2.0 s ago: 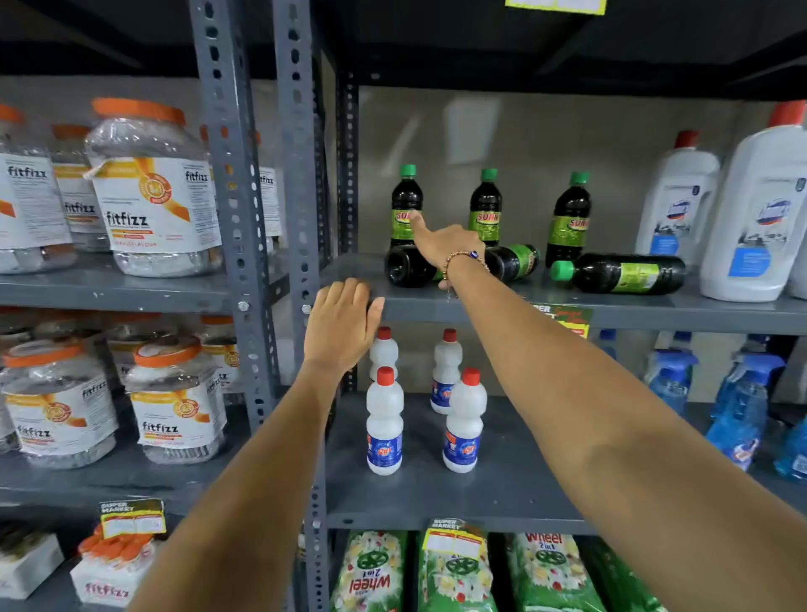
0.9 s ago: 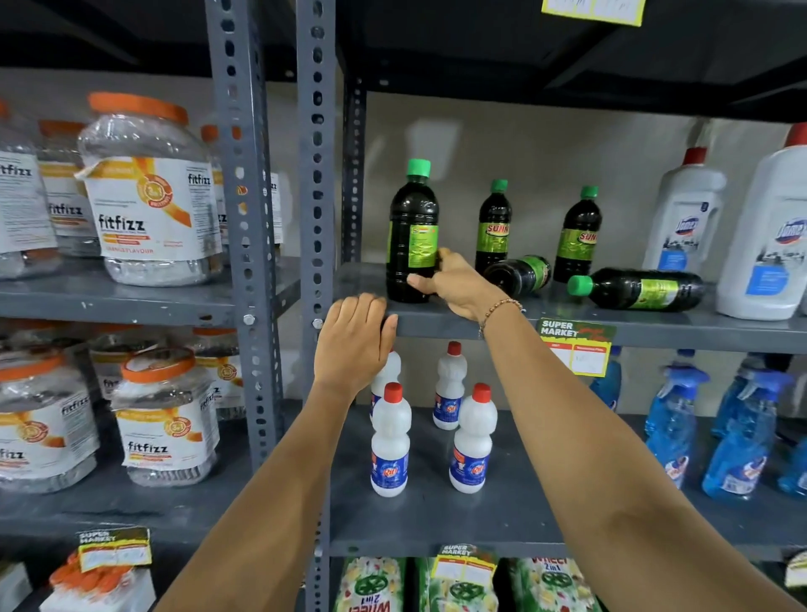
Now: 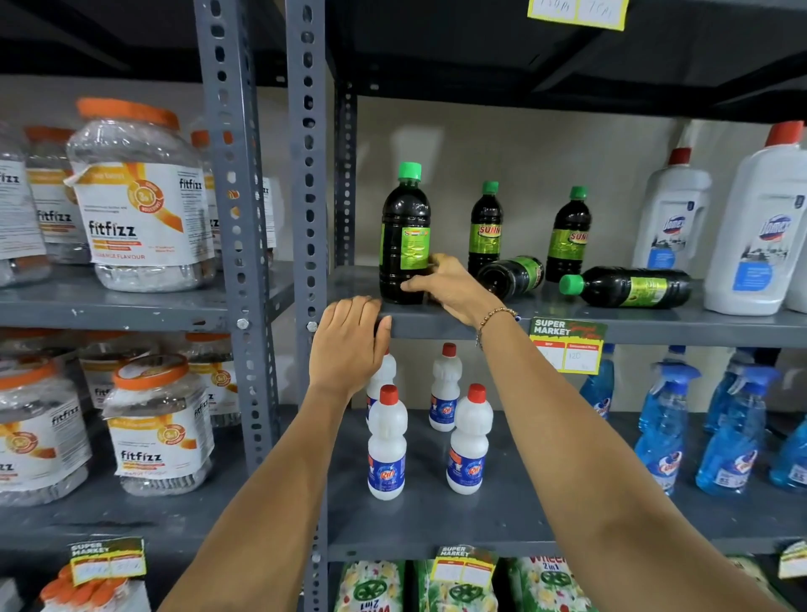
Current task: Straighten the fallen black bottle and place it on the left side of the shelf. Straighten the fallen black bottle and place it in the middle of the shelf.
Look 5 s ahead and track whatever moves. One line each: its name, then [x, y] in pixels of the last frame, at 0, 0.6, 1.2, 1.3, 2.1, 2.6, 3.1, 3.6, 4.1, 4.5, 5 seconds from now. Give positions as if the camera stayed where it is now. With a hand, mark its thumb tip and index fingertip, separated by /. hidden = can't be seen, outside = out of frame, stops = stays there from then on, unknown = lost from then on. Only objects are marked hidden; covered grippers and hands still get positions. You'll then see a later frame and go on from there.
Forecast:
black bottle with green cap: [511, 278] [511, 278] [511, 278] [511, 278] [511, 278] [511, 278] [511, 278] [511, 278] [494, 282] [495, 286] [510, 259]
left hand: [382, 314]/[370, 308] [383, 314]/[369, 309] [384, 315]/[370, 309] [385, 316]/[371, 310] [413, 288]/[389, 260] [412, 295]/[407, 269] [411, 298]/[401, 271] [413, 298]/[404, 273] [483, 287]/[480, 300] [486, 324]/[466, 313] [484, 323]/[468, 313]
right hand: [400, 291]/[402, 269] [397, 290]/[424, 262] [393, 284]/[428, 255] [392, 287]/[422, 258] [418, 290]/[418, 271] [419, 290]/[421, 269] [420, 292]/[420, 272] [420, 293]/[421, 272] [514, 255]/[534, 265] [479, 251]/[497, 266] [510, 261]/[506, 268]

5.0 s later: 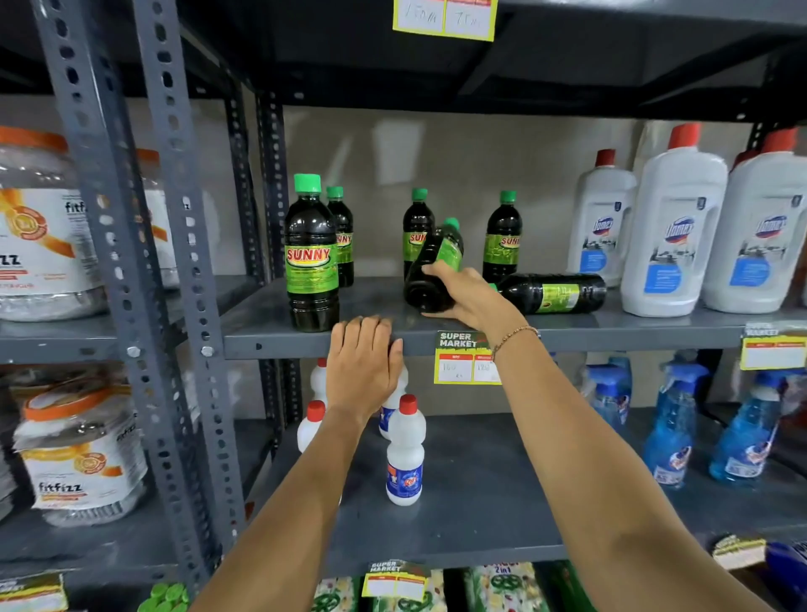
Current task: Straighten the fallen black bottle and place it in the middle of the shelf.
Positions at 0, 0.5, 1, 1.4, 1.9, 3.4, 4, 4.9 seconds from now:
black bottle with green cap: [434, 268] [423, 254] [421, 254] [428, 255] [431, 255] [437, 259] stops
left hand: [392, 338]/[379, 327] [393, 339]/[378, 327] [393, 339]/[378, 327] [394, 340]/[379, 328] [395, 340]/[380, 328] [435, 316]/[417, 287] [441, 318]/[420, 288] [521, 333]/[501, 325]
right hand: [420, 272]/[423, 278] [430, 304]/[423, 283] [422, 302]/[446, 267] [416, 300]/[448, 267] [411, 301]/[449, 267] [444, 311]/[438, 291] [448, 312]/[439, 292] [562, 308]/[549, 258]

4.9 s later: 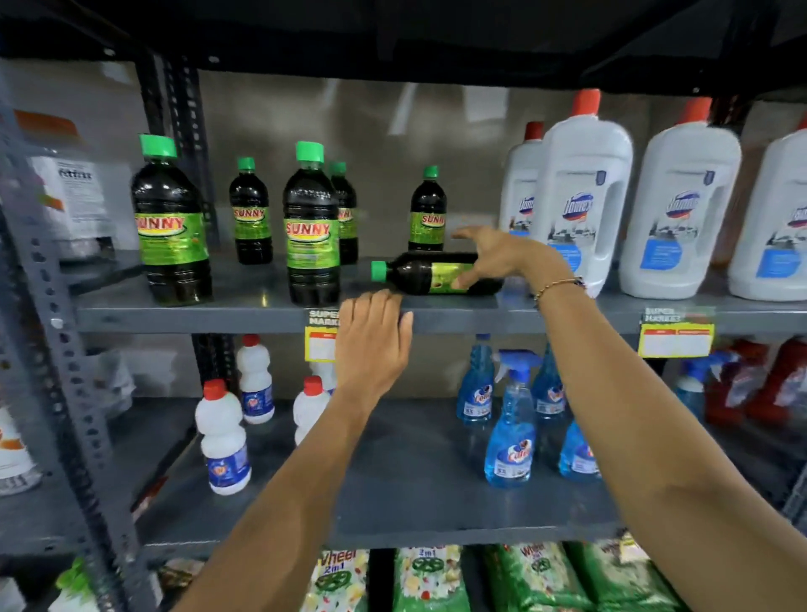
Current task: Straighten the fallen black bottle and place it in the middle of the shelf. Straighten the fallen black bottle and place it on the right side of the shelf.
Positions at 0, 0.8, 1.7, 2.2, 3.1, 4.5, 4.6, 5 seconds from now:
black bottle with green cap: [441, 274] [449, 231] [453, 232] [451, 232] [440, 231] [441, 231] stops
left hand: [403, 313]/[389, 304] [404, 314]/[390, 302] [403, 315]/[391, 303] [404, 315]/[391, 304] [404, 315]/[392, 305] [438, 287]/[427, 266] stops
right hand: [451, 288]/[450, 235] [444, 236]/[436, 235] [430, 278]/[452, 252] [427, 280]/[457, 249] [421, 290]/[440, 260] [448, 289]/[443, 264] [448, 289]/[443, 265] [453, 292]/[454, 267]

